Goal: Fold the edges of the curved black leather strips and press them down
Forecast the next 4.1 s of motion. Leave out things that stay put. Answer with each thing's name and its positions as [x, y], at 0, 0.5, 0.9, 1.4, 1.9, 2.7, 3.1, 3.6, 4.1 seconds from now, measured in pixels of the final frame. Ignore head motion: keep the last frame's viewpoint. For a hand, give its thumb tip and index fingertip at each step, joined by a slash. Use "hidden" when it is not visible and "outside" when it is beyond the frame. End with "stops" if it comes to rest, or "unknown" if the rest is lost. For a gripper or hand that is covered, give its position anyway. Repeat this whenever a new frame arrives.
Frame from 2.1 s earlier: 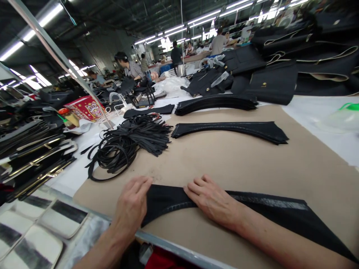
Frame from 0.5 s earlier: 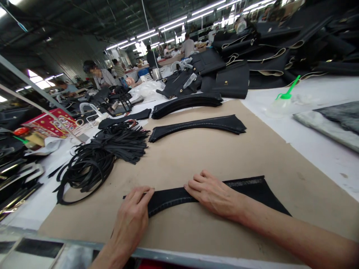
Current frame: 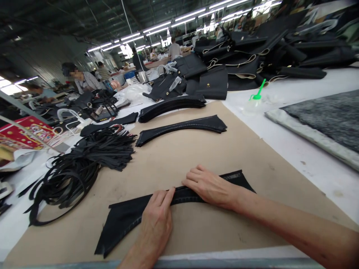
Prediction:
curved black leather strip: [182, 195] [185, 193] [186, 194] [193, 195] stops
left hand: [166, 203]/[176, 188] [168, 202]/[180, 191] [167, 201]/[179, 189] [186, 196]/[196, 183] [184, 198]/[198, 183] [191, 195]/[204, 183] [197, 192]/[208, 186] [207, 188]/[223, 177] [209, 187]/[225, 177]
right hand: [189, 188]/[189, 189] [201, 191]/[194, 188] [201, 191]/[196, 189] [201, 192]/[198, 190] [218, 182]/[215, 185] [229, 177]/[221, 180] [238, 180]/[223, 181] [253, 176]/[234, 172] [253, 181]/[234, 177]

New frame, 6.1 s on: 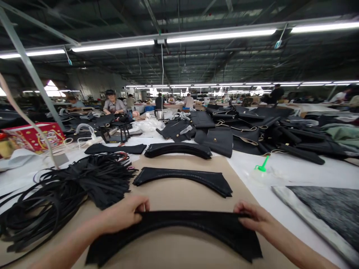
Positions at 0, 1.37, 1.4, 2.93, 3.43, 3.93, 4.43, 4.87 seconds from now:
curved black leather strip: [179, 219] [214, 184] [214, 184] hidden hidden hidden hidden hidden

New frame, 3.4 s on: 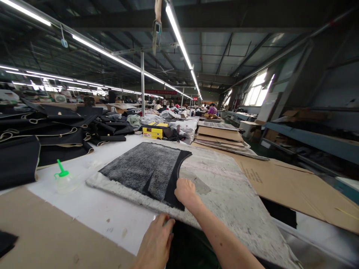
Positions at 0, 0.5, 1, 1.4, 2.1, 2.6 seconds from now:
left hand: [166, 234]/[176, 222] [174, 228]/[183, 215] [183, 228]/[189, 211] [187, 221]/[188, 202] [188, 215]/[184, 198] [193, 216]/[186, 200]
right hand: [176, 188]/[179, 186] [179, 186]/[180, 181] [178, 194]/[175, 186] [182, 192]/[172, 190] stops

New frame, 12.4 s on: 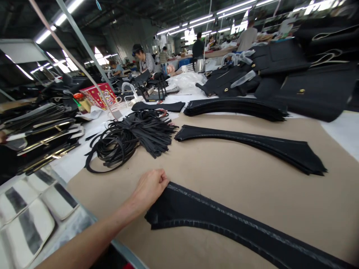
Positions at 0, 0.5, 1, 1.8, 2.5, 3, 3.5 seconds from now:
curved black leather strip: [236, 224] [261, 238] [224, 220] [249, 232] [245, 233] [244, 230] [245, 227]
thin black strip: [236, 211] [271, 228] [231, 212] [254, 223] [243, 220] stops
left hand: [165, 180]/[164, 184] [193, 202]/[211, 203] [208, 215]/[226, 214] [172, 199]/[189, 198] [169, 185]/[172, 186] [167, 182]/[174, 187] [168, 184]/[172, 191]

